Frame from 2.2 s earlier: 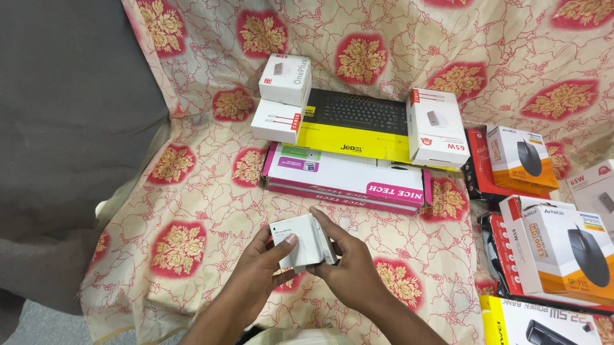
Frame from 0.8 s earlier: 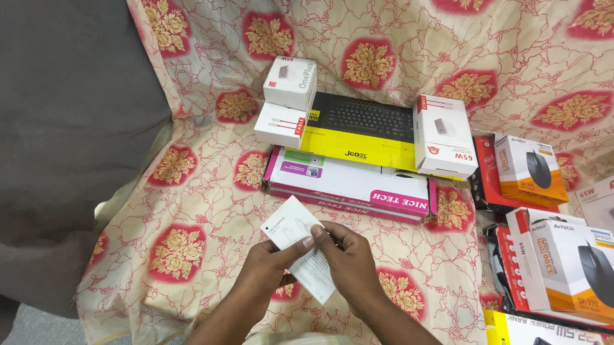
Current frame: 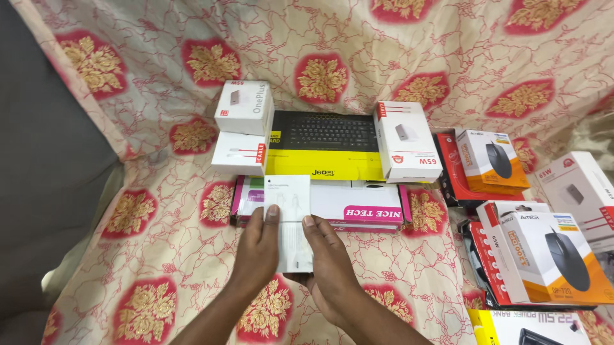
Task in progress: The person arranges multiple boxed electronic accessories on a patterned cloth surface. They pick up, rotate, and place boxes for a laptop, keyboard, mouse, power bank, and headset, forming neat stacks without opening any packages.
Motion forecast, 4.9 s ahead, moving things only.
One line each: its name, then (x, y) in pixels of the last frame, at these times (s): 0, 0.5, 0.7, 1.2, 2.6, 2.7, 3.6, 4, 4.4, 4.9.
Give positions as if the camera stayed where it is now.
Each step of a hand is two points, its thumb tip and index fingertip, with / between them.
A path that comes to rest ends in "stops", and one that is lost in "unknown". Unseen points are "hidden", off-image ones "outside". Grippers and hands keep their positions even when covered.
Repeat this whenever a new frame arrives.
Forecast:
small white accessory boxes: (289, 222) (230, 86) (234, 87) (233, 93) (240, 72) stops
left hand: (273, 209)/(282, 220) (229, 67)/(214, 85) (231, 69)/(218, 79) (230, 73)/(216, 84) (265, 89)/(199, 55) (261, 124)/(195, 83) (237, 209)/(232, 203) (243, 205)/(215, 209) (230, 199)/(233, 203) (235, 199)/(237, 199)
right hand: (309, 219)/(294, 216) (331, 219)/(324, 216) (330, 224)/(325, 218) (339, 229)/(335, 223) (331, 240)/(339, 232) (332, 245)/(342, 233) (390, 217)/(412, 211) (395, 220)/(409, 207) (392, 216)/(410, 204) (390, 215)/(407, 204)

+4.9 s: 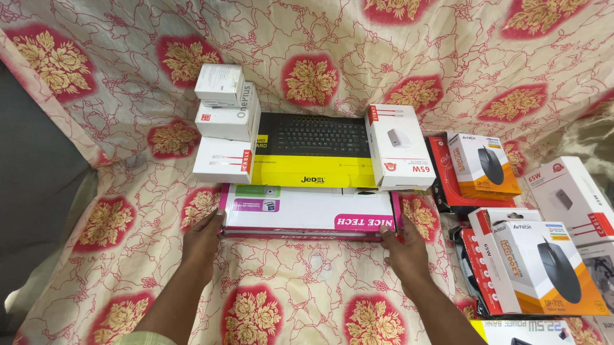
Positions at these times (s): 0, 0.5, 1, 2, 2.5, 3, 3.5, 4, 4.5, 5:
left hand: (222, 213)/(223, 212) (219, 215)/(226, 213) (218, 213)/(226, 213) (215, 220)/(216, 221) (216, 221)/(218, 220) (228, 224)/(222, 217) (235, 234)/(223, 210) (212, 226)/(223, 218) (213, 218)/(218, 213) (218, 216)/(223, 216)
right hand: (381, 228)/(398, 215) (398, 225)/(397, 218) (393, 206)/(397, 204) (390, 220)/(393, 216) (388, 224)/(393, 209) (386, 225)/(397, 211) (381, 231)/(390, 213) stops

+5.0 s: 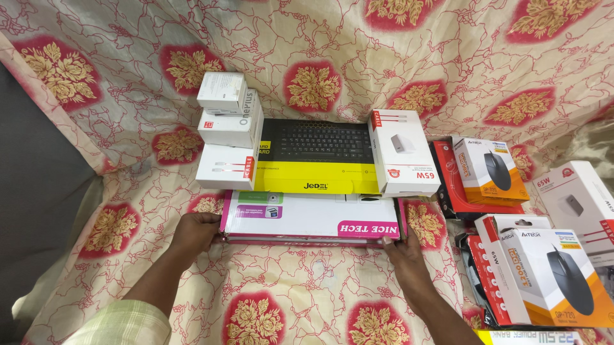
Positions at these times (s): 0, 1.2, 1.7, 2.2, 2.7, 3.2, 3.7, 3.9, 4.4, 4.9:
pink and white Nice Tech keyboard boxes: (312, 217) (305, 215) (305, 216) (303, 216) (306, 226) (312, 233) stops
left hand: (221, 223)/(227, 223) (216, 219)/(219, 216) (244, 242)/(230, 223) (241, 240)/(231, 220) (248, 245)/(220, 217) (283, 300)/(248, 239) (275, 339)/(258, 287) outside/(258, 291) outside/(256, 295) outside/(256, 293)
right hand: (385, 238)/(398, 221) (382, 236)/(396, 217) (367, 244)/(392, 220) (367, 243)/(394, 220) (365, 251)/(400, 230) (335, 314)/(364, 260) (332, 337)/(349, 290) (332, 337)/(350, 291) (336, 340)/(353, 288) (335, 342)/(352, 287)

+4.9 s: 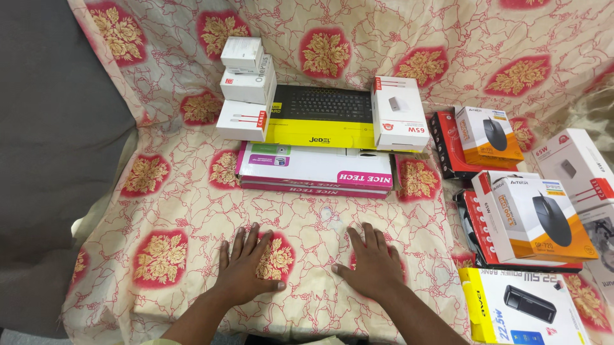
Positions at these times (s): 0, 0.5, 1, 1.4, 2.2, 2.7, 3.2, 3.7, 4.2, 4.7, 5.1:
orange and white A4Tech mouse box: (542, 216) (542, 216) (542, 216) (542, 216) (542, 216) (489, 189) (347, 206) (317, 201) (342, 232) (345, 232) (339, 224)
left hand: (284, 290)/(267, 231) (283, 290)/(267, 231) (282, 291)/(266, 230) (284, 268)/(275, 219) (370, 254)/(364, 213) (384, 235)/(368, 212) (292, 190)/(328, 203) (270, 196)/(323, 200) (308, 193)/(333, 212) (323, 199)/(337, 215) (302, 171)/(326, 201)
right hand: (335, 270)/(352, 227) (334, 271)/(351, 228) (332, 271)/(349, 227) (349, 255)/(362, 218) (496, 225)/(558, 201) (462, 218)/(527, 175) (350, 251)/(373, 185) (310, 251)/(339, 179) (348, 204)/(352, 187) (367, 195)/(360, 185) (351, 208)/(356, 185)

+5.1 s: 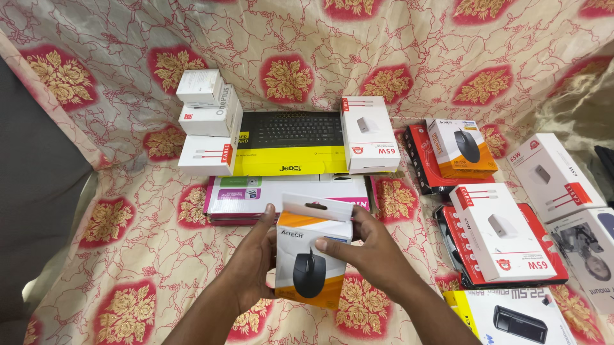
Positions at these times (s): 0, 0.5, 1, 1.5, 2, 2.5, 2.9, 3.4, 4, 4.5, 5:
orange and white A4Tech mouse box: (312, 257) (309, 221) (300, 223) (292, 214) (305, 210) (390, 143) (387, 138) (386, 136) (379, 127) (376, 124) (371, 116)
left hand: (268, 205)/(299, 231) (282, 229)/(283, 230) (269, 228)/(273, 229) (278, 228)/(282, 225) (291, 220)/(286, 210) (299, 218)/(301, 210) (305, 217)/(308, 212) (306, 216)/(310, 213) (305, 218)/(309, 217) (306, 218)/(309, 217) (306, 220)/(308, 223)
right hand: (319, 242)/(326, 214) (348, 227)/(342, 221) (346, 229)/(327, 236) (329, 229)/(318, 227) (332, 238)/(327, 229) (391, 174)/(391, 173) (389, 165)/(385, 166) (396, 174)/(392, 177) (392, 168)/(400, 170) (388, 164)/(398, 153) (385, 153)/(389, 146)

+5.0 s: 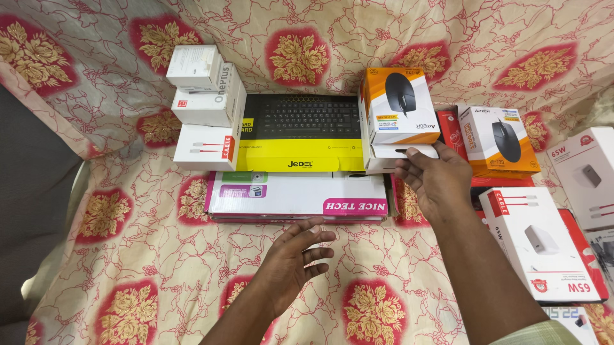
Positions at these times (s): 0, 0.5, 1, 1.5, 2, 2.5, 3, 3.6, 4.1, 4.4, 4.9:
white and red 65W charger box: (538, 242) (538, 242) (538, 242) (538, 242) (523, 236) (409, 249) (320, 221) (291, 136) (264, 116) (263, 118) (262, 123)
left hand: (316, 228)/(318, 228) (318, 231)/(320, 230) (316, 242)/(321, 233) (325, 254)/(328, 241) (328, 256)/(330, 243) (358, 279)/(360, 250) (303, 248)/(298, 207) (217, 149)/(180, 140) (232, 150)/(182, 128) (238, 155)/(182, 130) (239, 168)/(182, 141)
right hand: (412, 150)/(416, 139) (405, 145)/(411, 128) (383, 214)/(402, 193) (443, 239)/(475, 213) (499, 255)/(558, 240) (403, 287)/(446, 242) (336, 272)/(375, 212) (303, 160)/(317, 140) (275, 140)/(286, 117) (279, 146)/(292, 120) (284, 200)/(306, 165)

